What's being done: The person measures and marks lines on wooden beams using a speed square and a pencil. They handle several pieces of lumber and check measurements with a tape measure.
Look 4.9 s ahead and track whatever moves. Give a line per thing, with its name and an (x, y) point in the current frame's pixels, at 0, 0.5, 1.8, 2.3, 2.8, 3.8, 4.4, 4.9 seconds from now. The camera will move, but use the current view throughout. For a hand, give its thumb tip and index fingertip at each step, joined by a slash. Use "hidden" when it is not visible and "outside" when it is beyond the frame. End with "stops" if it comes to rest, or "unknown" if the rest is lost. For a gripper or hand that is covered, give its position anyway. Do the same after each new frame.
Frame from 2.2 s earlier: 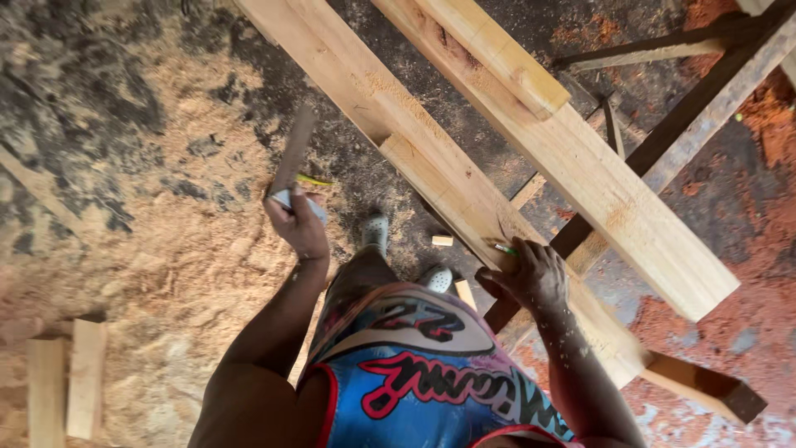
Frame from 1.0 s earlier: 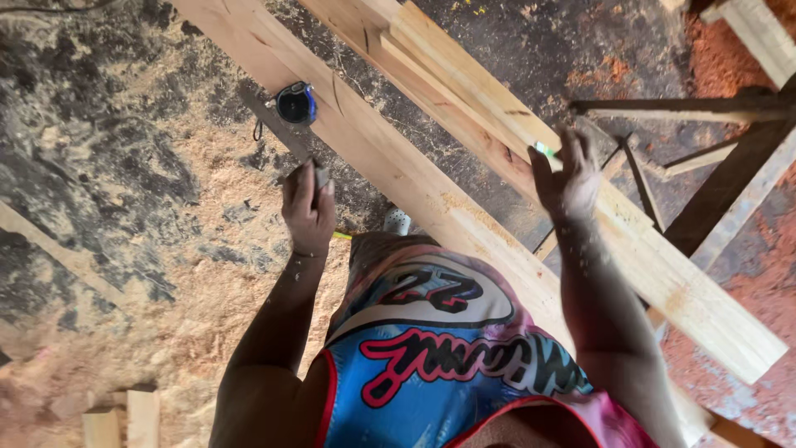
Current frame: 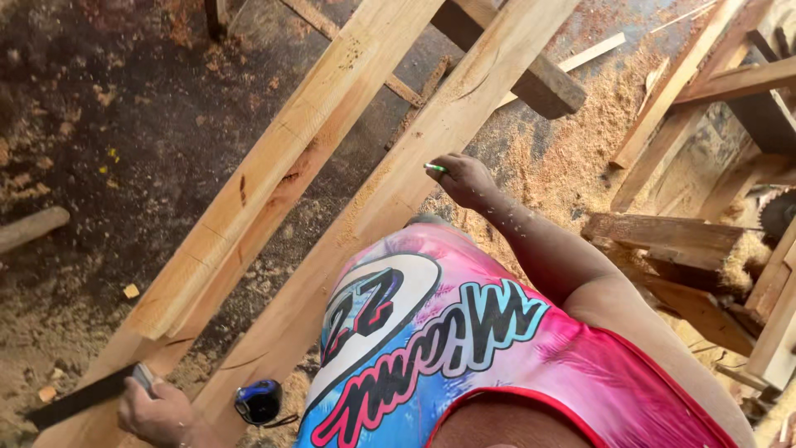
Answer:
try square with dark blade: (99, 391) (66, 431) (66, 431) (66, 431) hidden hidden hidden hidden
green pencil: (435, 168) (450, 154) (447, 147) (449, 143) (529, 145) (662, 220) (681, 78) outside
left hand: (157, 389)/(130, 382) (240, 263)/(179, 243) (241, 228)/(228, 199) (231, 283)/(204, 253) (334, 214)/(284, 193) outside outside outside
right hand: (430, 172)/(433, 168) (442, 162)/(444, 159) (436, 159)/(433, 158) (439, 155)/(437, 154) (523, 147)/(520, 147) (650, 212)/(638, 219) (677, 73)/(663, 88) outside

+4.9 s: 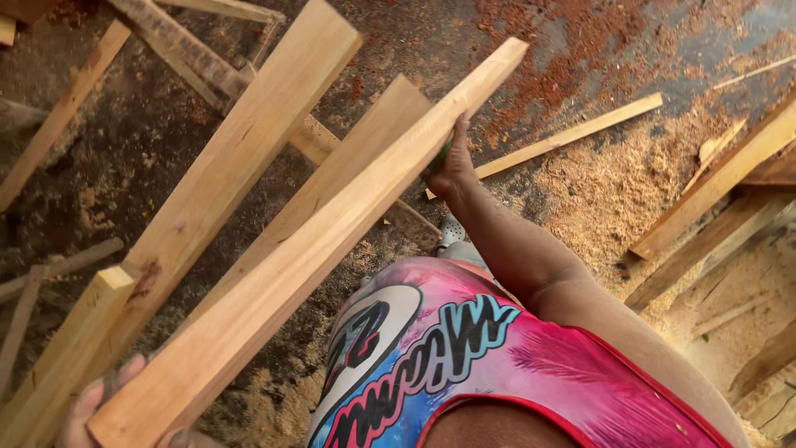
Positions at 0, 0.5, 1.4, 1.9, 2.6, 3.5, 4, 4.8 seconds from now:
green pencil: (440, 156) (384, 177) (247, 315) (265, 291) (260, 305) (180, 423) (152, 345) (187, 346)
blue and black tape measure: outside outside outside outside outside outside (283, 432) (274, 444)
reddish tapered wooden beam: (311, 243) (209, 349) (131, 403) (199, 323) (161, 345) outside outside outside
left hand: (203, 399)/(145, 367) (239, 400)/(216, 377) (271, 399)/(245, 384) (273, 391)/(248, 382) (129, 441)/outside outside/(150, 430) (265, 412)/(278, 412) (255, 427)/(268, 432)
right hand: (462, 112)/(430, 132) (350, 176)/(355, 141) (245, 314)/(220, 304) (272, 299)/(236, 280) (249, 305)/(252, 300) (187, 431)/(186, 424) (159, 353)/(167, 347) (204, 358)/(174, 344)

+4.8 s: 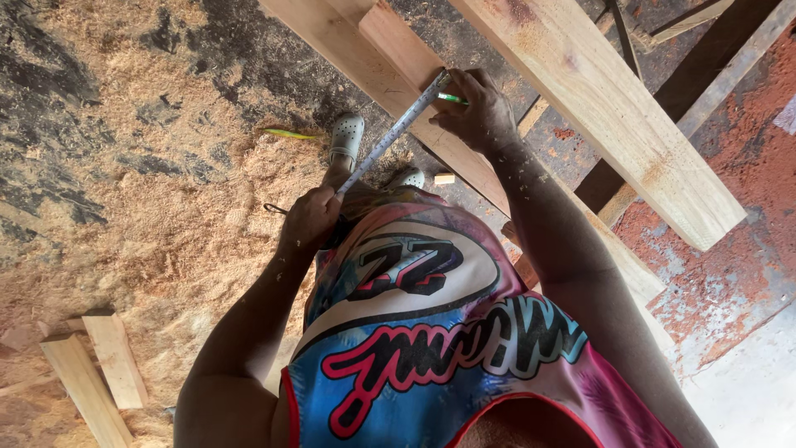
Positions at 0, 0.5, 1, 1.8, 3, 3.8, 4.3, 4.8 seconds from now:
green pencil: (451, 98) (448, 111) (468, 96) (454, 87) hidden hidden (533, 198) (534, 53)
blue and black tape measure: (326, 227) (329, 224) (326, 231) (334, 223) (329, 183) (382, 195) (283, 134) outside
reddish tapered wooden beam: (516, 168) (526, 168) (528, 166) (527, 152) (590, 207) (608, 241) (569, 212) (551, 188)
left hand: (338, 194)/(329, 208) (340, 192)/(329, 204) (334, 197)/(325, 210) (345, 191)/(335, 202) (331, 148)/(330, 149) (396, 165)/(390, 165) (275, 88)/(281, 98) outside
right hand: (435, 125)/(450, 73) (438, 124)/(457, 71) (452, 103)/(456, 84) (436, 111)/(444, 64) (543, 209)/(561, 184) (527, 215)/(553, 185) (520, 208)/(545, 175) (519, 49)/(564, 22)

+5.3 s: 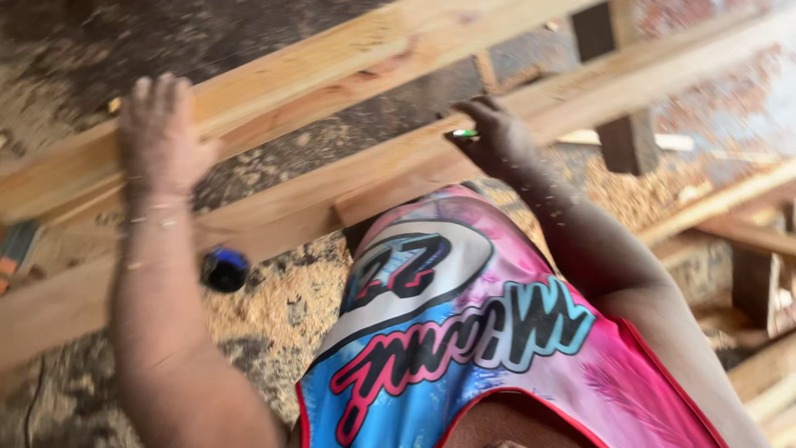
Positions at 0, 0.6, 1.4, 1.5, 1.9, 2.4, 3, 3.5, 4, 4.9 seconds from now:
green pencil: (465, 133) (617, 125) (603, 118) (599, 119) (600, 120) (646, 86) (681, 134) (700, 161) (730, 105) (726, 186)
short pale wooden block with pencil marks: (205, 112) (345, 146) (461, 152) (457, 152) (467, 147) (443, 117) (203, 121) (297, 73) stops
left hand: (219, 141)/(178, 82) (368, 158)/(365, 135) (483, 169)/(494, 118) (483, 169)/(491, 121) (479, 161)/(495, 126) (404, 153)/(415, 118) (197, 169)/(162, 133) (281, 137)/(244, 78) (535, 156)/(525, 102) (533, 154)/(534, 105)
right hand: (451, 136)/(455, 105) (593, 138)/(620, 77) (602, 114)/(597, 92) (604, 122)/(597, 92) (605, 127)/(592, 93) (620, 96)/(648, 41) (651, 124)/(634, 125) (694, 139)/(680, 144) (715, 94)/(704, 94) (722, 165)/(706, 168)

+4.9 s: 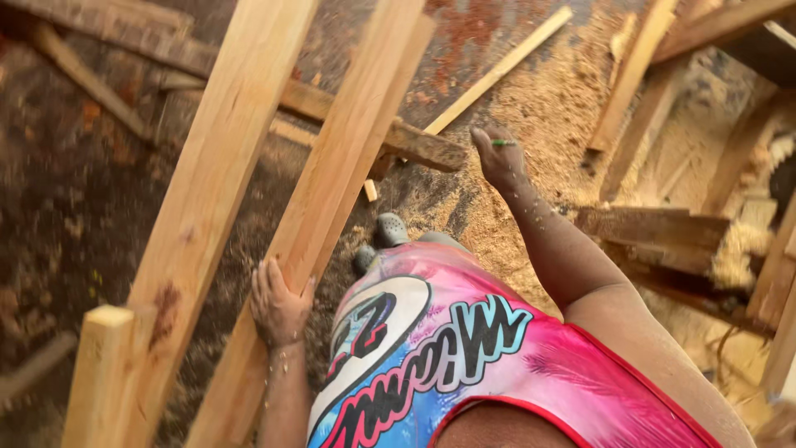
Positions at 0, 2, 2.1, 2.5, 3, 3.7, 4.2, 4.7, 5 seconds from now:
green pencil: (502, 143) hidden hidden (520, 78) (595, 76) (640, 83) outside outside outside
long thin pale wooden slat: (491, 77) (456, 113) (464, 109) (501, 86) (583, 66) (549, 170) (448, 213) (353, 241) (330, 218)
left hand: (312, 279)/(269, 258) (422, 168)/(403, 167) (422, 169)/(403, 168) (427, 166)/(406, 159) (529, 110)/(507, 82) (545, 296)/(511, 280) (436, 338)/(408, 327) (345, 336)/(304, 318) (321, 308)/(271, 281)
right hand: (477, 135)/(474, 141) (476, 89)/(484, 103) unknown

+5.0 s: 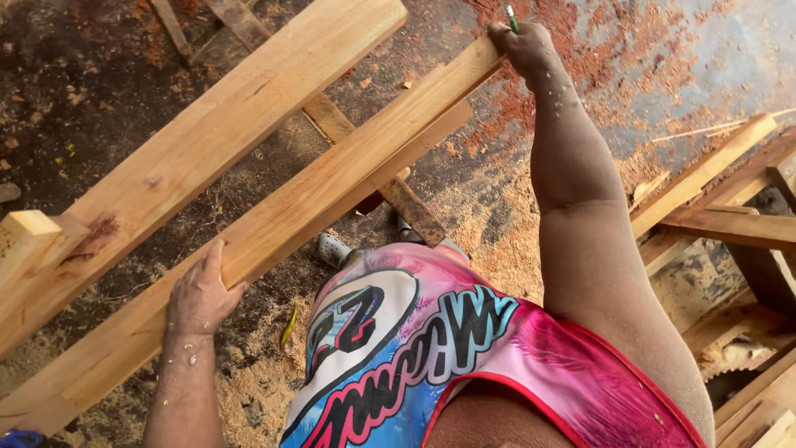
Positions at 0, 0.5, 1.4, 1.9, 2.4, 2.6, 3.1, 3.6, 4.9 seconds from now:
green pencil: (512, 20) (512, 29) (423, 109) (410, 143) (542, 23) hidden hidden hidden (428, 117)
long thin pale wooden slat: (298, 212) (307, 199) (293, 211) (289, 214) (277, 219) (287, 223) (284, 218) (217, 265) (260, 249)
left hand: (246, 285)/(215, 240) (245, 280)/(215, 238) (298, 230)/(276, 188) (295, 232)/(276, 187) (295, 228)/(277, 184) (301, 234)/(287, 202) (267, 242)/(263, 213) (229, 278)/(216, 243) (236, 305)/(209, 260)
right hand: (498, 26)/(498, 47) (495, 38)/(498, 61) (400, 118)/(398, 122) (381, 151)/(380, 155) (525, 29)/(518, 49) (505, 45)/(502, 70) (483, 74)/(483, 97) (443, 102)/(449, 114) (413, 126)/(424, 138)

